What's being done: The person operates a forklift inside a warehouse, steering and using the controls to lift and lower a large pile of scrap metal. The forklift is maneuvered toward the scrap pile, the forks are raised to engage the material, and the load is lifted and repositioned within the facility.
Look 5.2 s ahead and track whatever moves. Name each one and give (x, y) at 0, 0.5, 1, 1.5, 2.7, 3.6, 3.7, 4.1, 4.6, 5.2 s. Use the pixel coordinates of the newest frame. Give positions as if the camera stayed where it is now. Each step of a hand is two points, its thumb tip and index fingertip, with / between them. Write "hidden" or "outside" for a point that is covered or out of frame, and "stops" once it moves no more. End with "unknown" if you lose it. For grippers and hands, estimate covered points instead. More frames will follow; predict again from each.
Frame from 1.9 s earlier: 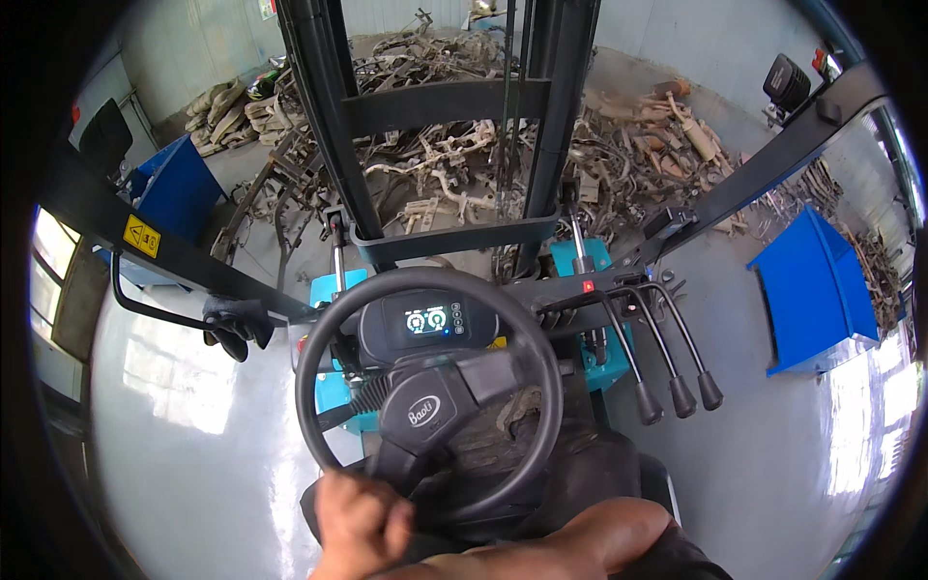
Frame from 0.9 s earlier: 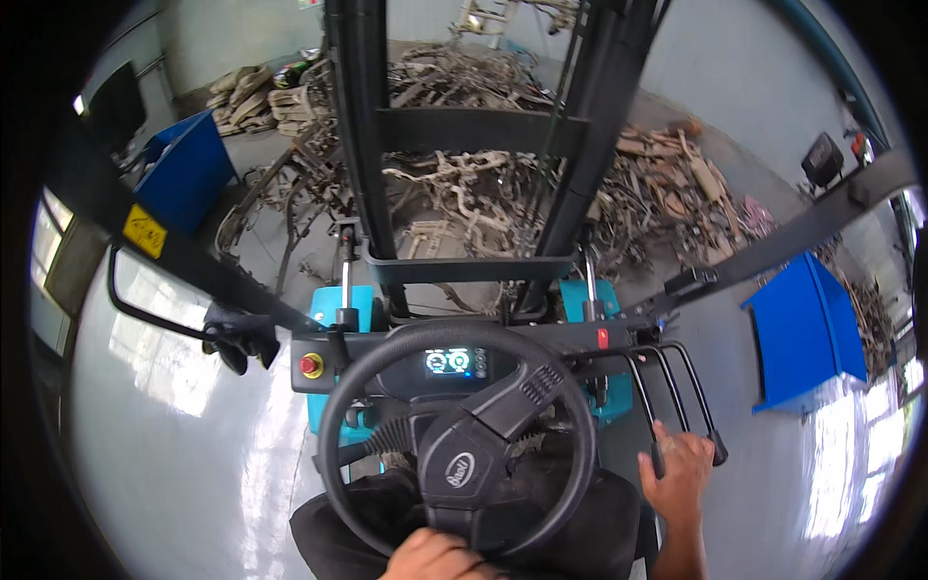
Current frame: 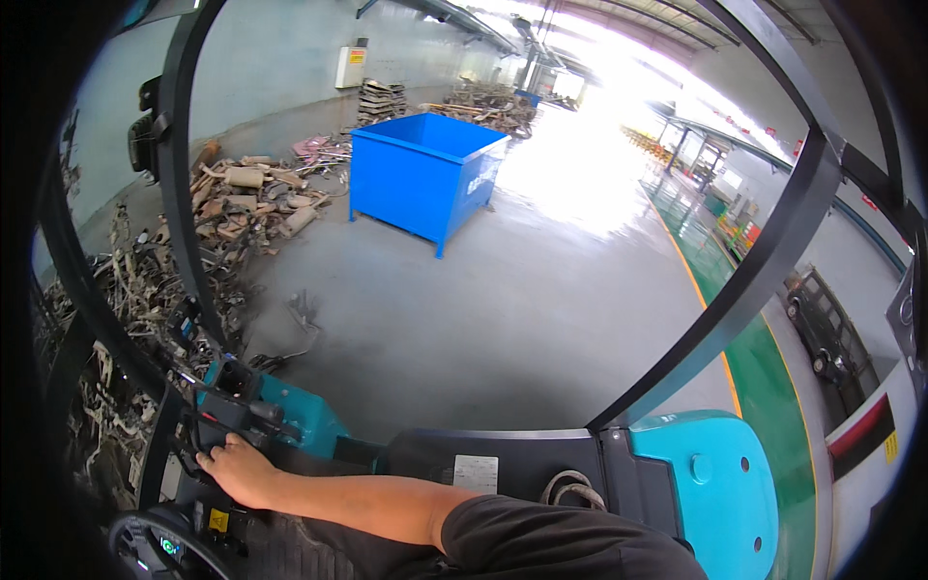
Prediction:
black steering wheel: (167, 558) outside hidden hidden hidden hidden hidden hidden hidden hidden
right hand: (224, 470)/(204, 455) (405, 449)/(399, 431) (498, 446)/(504, 443) (486, 470)/(489, 463) (393, 292)/(390, 303) (343, 287)/(333, 300) (337, 289)/(328, 302) (317, 296)/(310, 312) (330, 283)/(323, 297) (329, 284)/(319, 298)

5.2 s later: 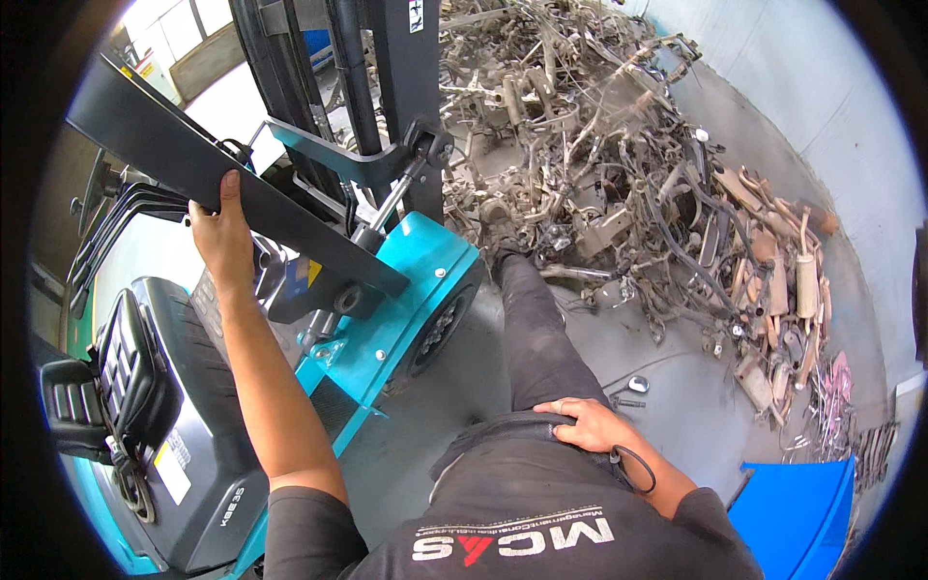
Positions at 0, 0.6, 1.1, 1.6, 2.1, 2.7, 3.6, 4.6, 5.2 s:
left hand: (234, 171)/(226, 181) (234, 166)/(223, 176) (235, 279)/(218, 270) outside (250, 508)/(246, 500) (171, 420)/(168, 422) (165, 417)/(159, 405) (169, 178)/(181, 180) (155, 158)/(161, 166)
right hand: (557, 432)/(539, 407) (578, 448)/(564, 422) (565, 499)/(547, 484) (512, 535)/(494, 525) outside/(409, 560) (294, 5)/(327, 9) (314, 14)/(267, 91) (143, 285)/(159, 282) (149, 289)/(157, 272)

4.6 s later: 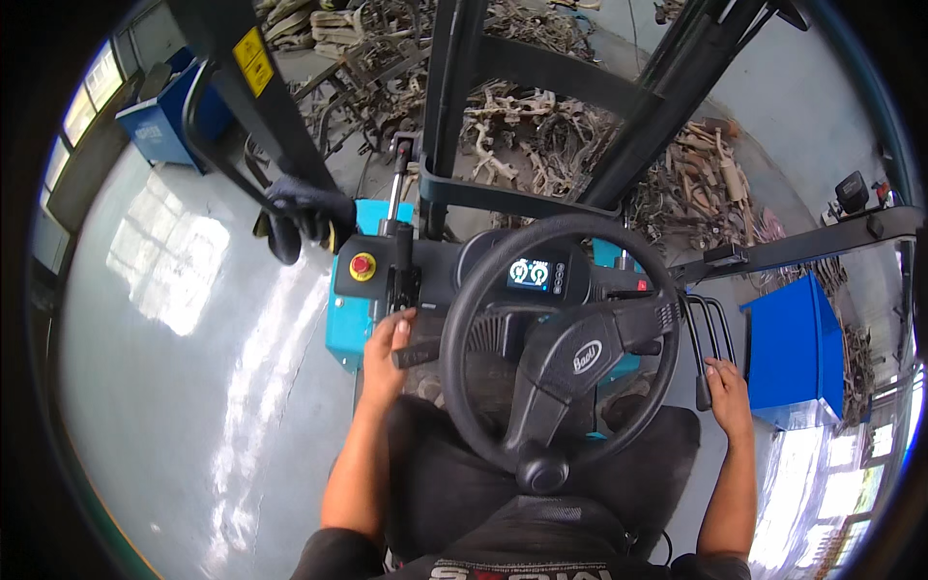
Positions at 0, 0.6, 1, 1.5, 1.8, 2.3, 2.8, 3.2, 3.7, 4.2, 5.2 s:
black steering wheel: (568, 352) (568, 352) (568, 352) (566, 338) (562, 334) (553, 334) (545, 328) (544, 325) (519, 309) (542, 326) (547, 332)
black hydraulic lift lever: (702, 386) (702, 386) (698, 362) (707, 303) (717, 301) (713, 308) (713, 304) (713, 305) (710, 308) (694, 346) (745, 327)
left hand: (396, 319)/(410, 311) (350, 298)/(378, 305) (376, 313)/(357, 276) (534, 407)/(533, 410) (527, 414)/(526, 415) (526, 418)/(527, 416) (523, 414)/(526, 411) (523, 414)/(528, 409) (398, 303)/(397, 290) (471, 410)/(470, 373) (560, 464)/(536, 437)
right hand: (709, 372)/(711, 358) (669, 395)/(690, 364) (665, 351)/(684, 329) (675, 284)/(682, 278) (684, 280)/(686, 275) (684, 287)/(682, 285) (685, 283)/(683, 283) (688, 285)/(685, 284) (683, 288)/(683, 285) (654, 345)/(676, 321) (701, 314)/(703, 301)

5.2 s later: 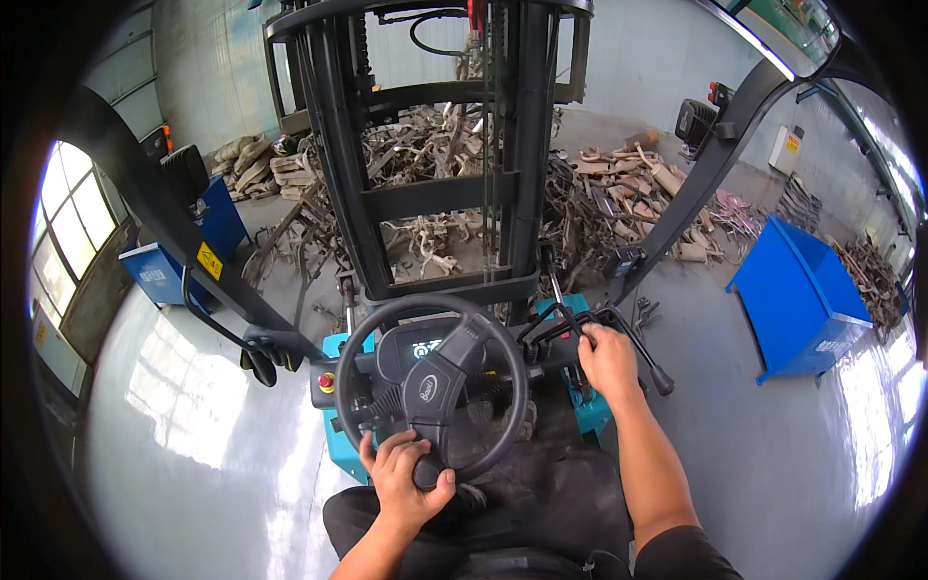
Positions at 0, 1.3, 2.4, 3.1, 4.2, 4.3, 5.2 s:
black steering wheel: (431, 390) (421, 394) (413, 391) (461, 393) (439, 396) (438, 396) (429, 386)
black hydraulic lift lever: (589, 341) (599, 317) (603, 360) (634, 367) (634, 366) (633, 366) (610, 335)
black hydraulic tilt lever: hidden hidden hidden (665, 360) (665, 360) (665, 360) (637, 330)
left hand: (452, 471)/(429, 454) (335, 333)/(327, 344) (331, 391)/(324, 398) (550, 325)/(537, 319) (367, 355)/(352, 368) (367, 355)/(352, 367) (355, 371)/(344, 379)
right hand: (582, 340)/(586, 329) (591, 316)/(590, 307) (596, 371)/(598, 348) (625, 379)/(629, 353) (624, 372)/(627, 350) (624, 372)/(627, 350) (614, 332)/(614, 323)

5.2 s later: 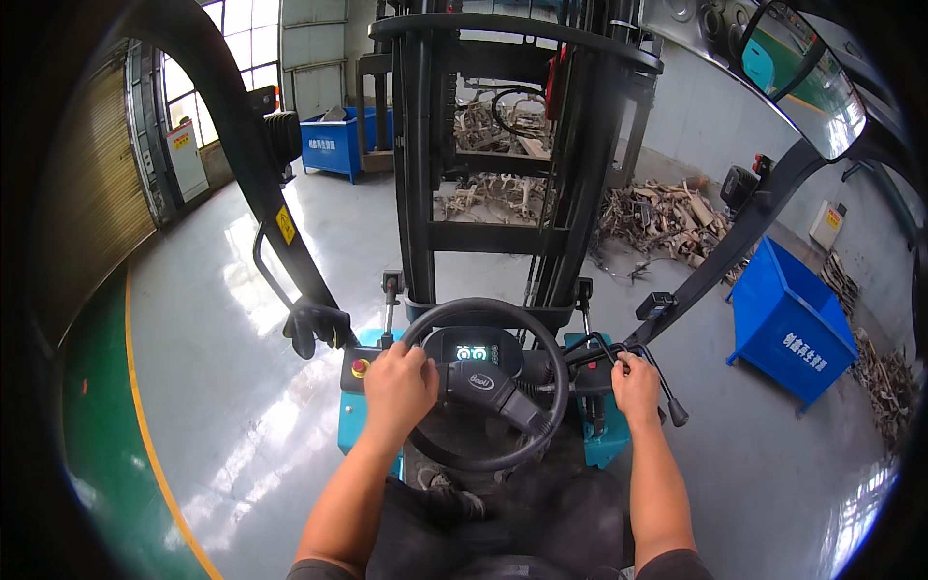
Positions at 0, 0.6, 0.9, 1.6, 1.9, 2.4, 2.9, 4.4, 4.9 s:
black hydraulic lift lever: (616, 365) (620, 376) (616, 389) (618, 401) (618, 418) (616, 423) (622, 419) (608, 351) (608, 351)
black hydraulic tilt lever: (635, 370) (644, 400) (644, 400) (644, 400) (644, 400) (644, 400) (644, 400) (583, 353) (594, 349)
left hand: (430, 366)/(420, 371) (392, 368)/(399, 365) (385, 390)/(391, 389) (371, 347)/(376, 324) (417, 372)/(418, 371) (427, 421)/(428, 420) (584, 412)/(572, 409) (439, 401)/(436, 399) (427, 401)/(427, 396)
right hand: (620, 364)/(621, 356) (621, 377)/(623, 371) (609, 398)/(622, 375) (610, 411)/(624, 386) (607, 431)/(624, 402) (603, 437)/(621, 410) (609, 433)/(627, 407) (624, 341)/(626, 336) (626, 341)/(625, 338)

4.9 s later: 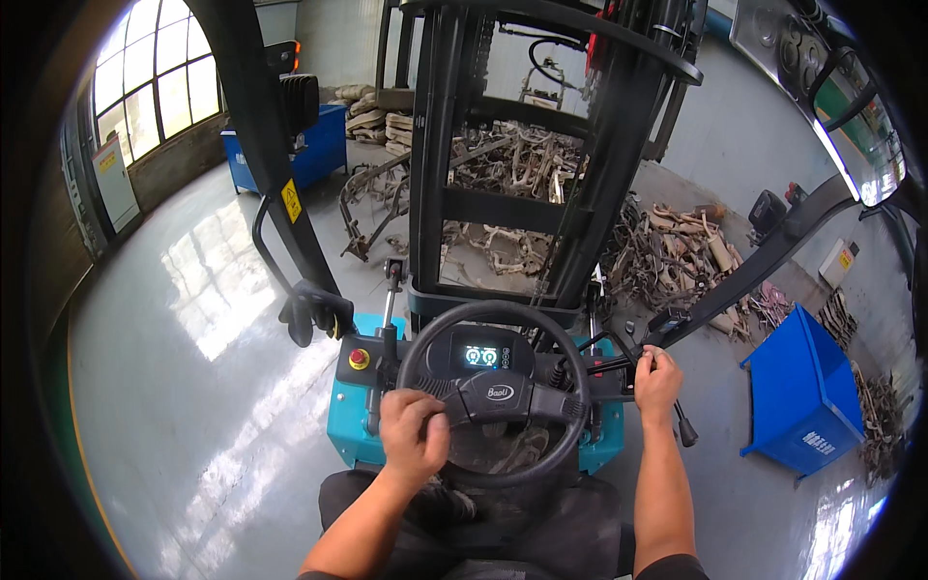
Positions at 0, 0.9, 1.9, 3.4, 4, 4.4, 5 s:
black steering wheel: (496, 393) (487, 395) (483, 395) (494, 412) (552, 390) (520, 399) (429, 351)
black hydraulic tilt lever: (652, 362) (653, 420) (655, 377) (655, 427) (680, 407) (697, 392) (645, 356)
left hand: (433, 414)/(434, 408) (366, 371)/(375, 365) (421, 378)/(417, 370) (495, 494)/(482, 500) (612, 462)/(602, 456) (488, 335)/(480, 337) (562, 390)/(556, 373)
right hand: (651, 354)/(648, 351) (630, 408)/(631, 401) (639, 379)/(638, 373) (629, 409)/(634, 388) (669, 390)/(675, 376) (673, 380)/(677, 377) (616, 363)/(617, 367)

